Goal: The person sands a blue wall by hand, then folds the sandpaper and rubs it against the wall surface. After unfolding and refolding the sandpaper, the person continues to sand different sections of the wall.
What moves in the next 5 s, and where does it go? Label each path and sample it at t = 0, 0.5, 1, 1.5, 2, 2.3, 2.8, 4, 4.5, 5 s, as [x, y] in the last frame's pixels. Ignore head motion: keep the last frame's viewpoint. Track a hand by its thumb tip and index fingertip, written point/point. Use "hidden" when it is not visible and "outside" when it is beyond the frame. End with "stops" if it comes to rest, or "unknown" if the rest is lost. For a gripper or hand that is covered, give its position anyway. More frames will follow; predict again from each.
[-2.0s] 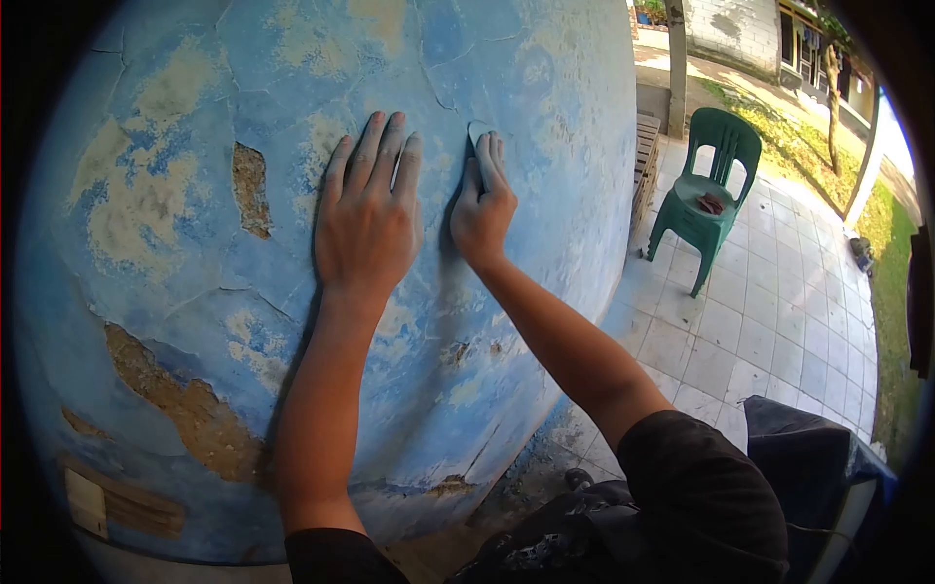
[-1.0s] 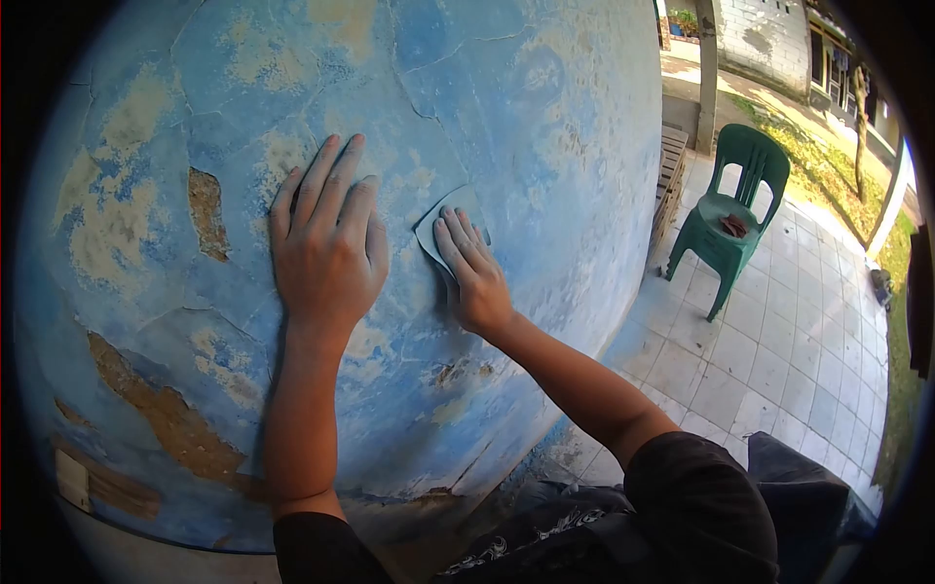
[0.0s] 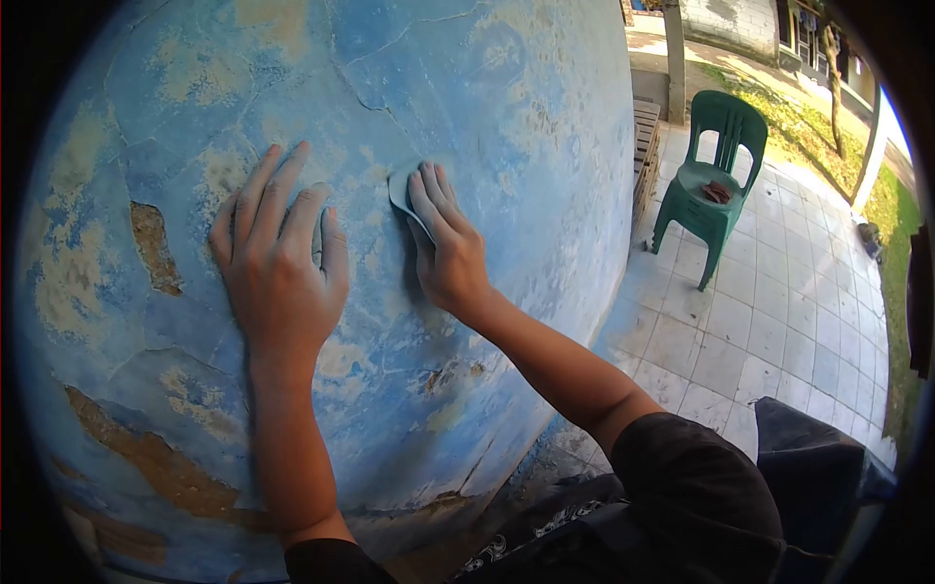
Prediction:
light blue sandpaper sheet: [412, 196] [393, 143] [391, 134] [386, 226] [403, 230] [391, 251] [420, 187] [421, 112] [364, 124] [374, 118]
left hand: [317, 212]/[318, 197] [323, 222]/[319, 202] [321, 234]/[318, 214] [303, 242]/[300, 224] [305, 242]/[301, 230] [304, 242]/[301, 226] [309, 239]/[306, 227] [322, 254]/[318, 246] stops
right hand: [415, 222]/[415, 173] [394, 182]/[394, 129] [392, 176]/[389, 128] [387, 255]/[375, 213] [410, 258]/[394, 223] [402, 281]/[378, 249] [423, 221]/[417, 185] [429, 142]/[425, 106] [376, 166]/[358, 123] [376, 157]/[364, 117]

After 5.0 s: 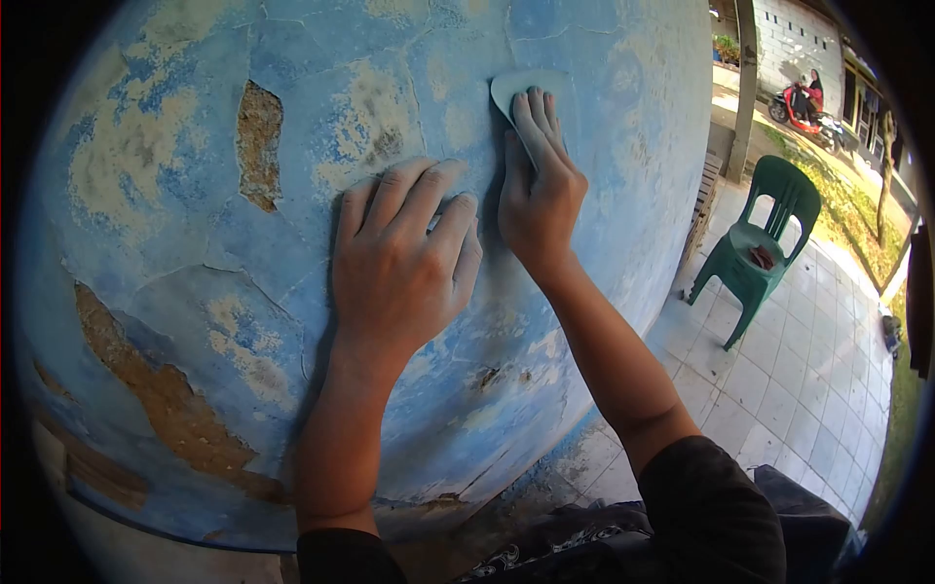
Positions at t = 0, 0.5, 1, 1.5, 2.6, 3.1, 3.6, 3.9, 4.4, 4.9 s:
light blue sandpaper sheet: [527, 101] [540, 115] [538, 166] [542, 228] [568, 167] [516, 240] [515, 258] [519, 256] [538, 238] [561, 221]
left hand: [458, 219]/[456, 206] [460, 231]/[458, 214] [466, 230]/[466, 212] [471, 228]/[469, 206] [460, 258]/[465, 234] [460, 246]/[461, 226] [454, 247]/[455, 228] [451, 251]/[455, 230] [428, 234]/[448, 191] [436, 237]/[450, 202]
right hand: [516, 139]/[519, 96] [536, 152]/[537, 113] [536, 206]/[541, 173] [538, 245]/[537, 206] [549, 210]/[557, 168] [515, 270]/[510, 232] [526, 281]/[522, 247] [517, 282]/[520, 248] [538, 262]/[546, 228] [543, 249]/[560, 215]

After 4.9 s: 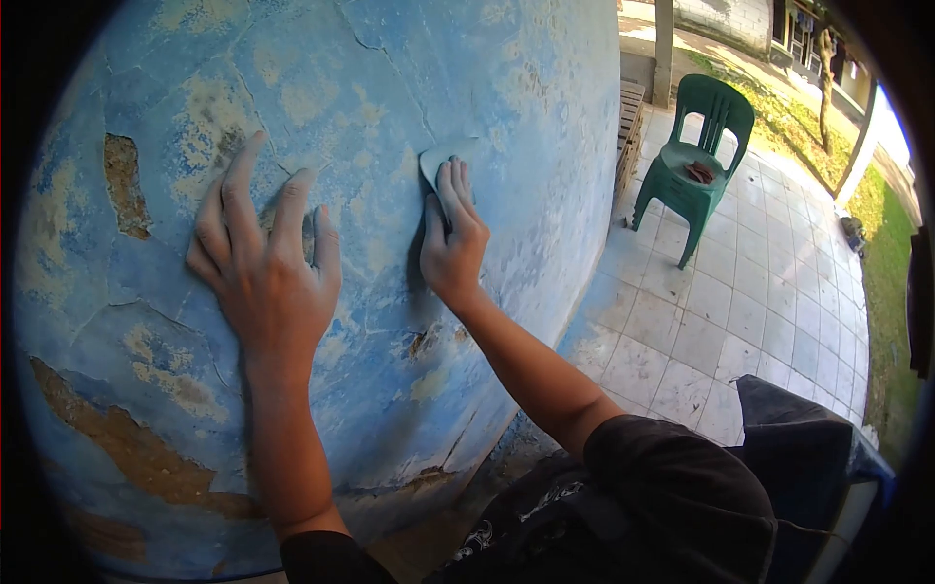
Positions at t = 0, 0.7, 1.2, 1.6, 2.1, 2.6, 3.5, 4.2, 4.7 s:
light blue sandpaper sheet: [446, 166] [383, 143] [377, 130] [386, 135] [407, 137] [418, 141] [424, 150] [351, 59] [347, 41]
left hand: [304, 215]/[306, 178] [315, 224]/[312, 189] [301, 233]/[303, 203] [302, 235]/[302, 207] [348, 180]/[329, 123] [343, 188]/[333, 125] [342, 195]/[329, 134] [350, 175]/[335, 128] [349, 183]/[339, 146]
right hand: [433, 199]/[443, 161] [396, 182]/[384, 136] [394, 164]/[377, 123] [409, 163]/[380, 125] [422, 159]/[398, 123] [433, 153]/[404, 123] [447, 165]/[419, 137] [376, 97]/[348, 59] [375, 71]/[352, 43]

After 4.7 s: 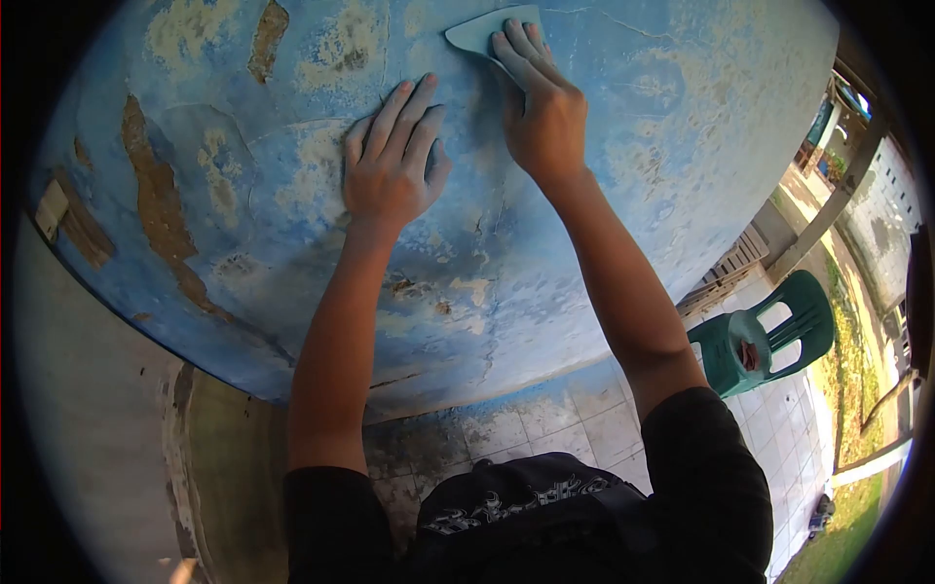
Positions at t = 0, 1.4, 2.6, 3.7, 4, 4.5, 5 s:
light blue sandpaper sheet: [492, 35] [476, 348] [430, 350] [380, 348] [378, 337] [363, 332] [357, 347]
left hand: [429, 140]/[438, 109] [453, 320]/[465, 332] [408, 321]/[414, 340] [348, 331]/[362, 344] [373, 333]/[381, 328] [359, 330]/[373, 340] [368, 337]/[383, 342]
right hand: [499, 72]/[495, 39] [480, 321]/[485, 352] [436, 325]/[433, 346] [388, 348]/[397, 366] [390, 328]/[404, 350] [385, 326]/[399, 351] [386, 336]/[402, 350]

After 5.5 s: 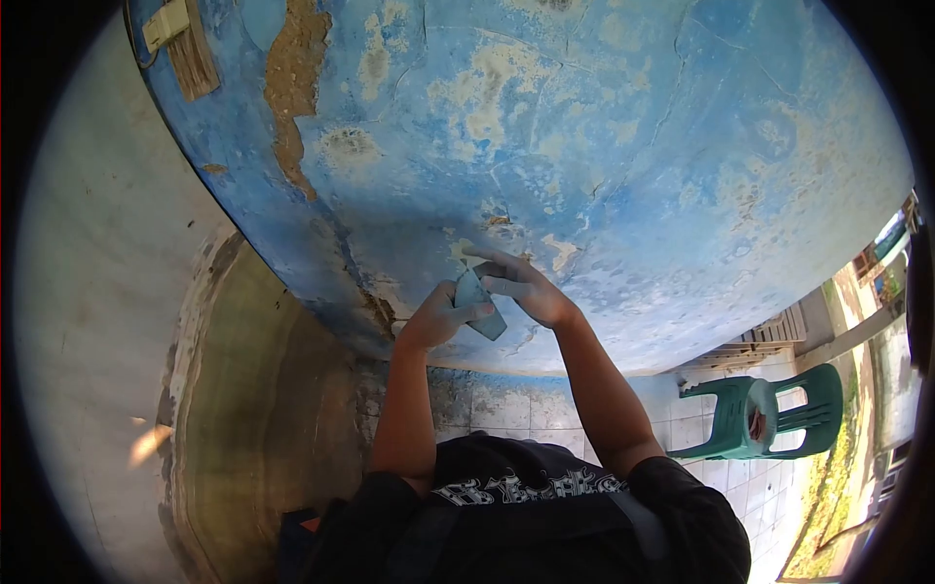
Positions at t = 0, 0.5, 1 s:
left hand: [488, 303]/[487, 307] [455, 264]/[457, 279] [461, 258]/[463, 276]
right hand: [480, 278]/[467, 267] [474, 287]/[482, 294] [479, 266]/[488, 280]

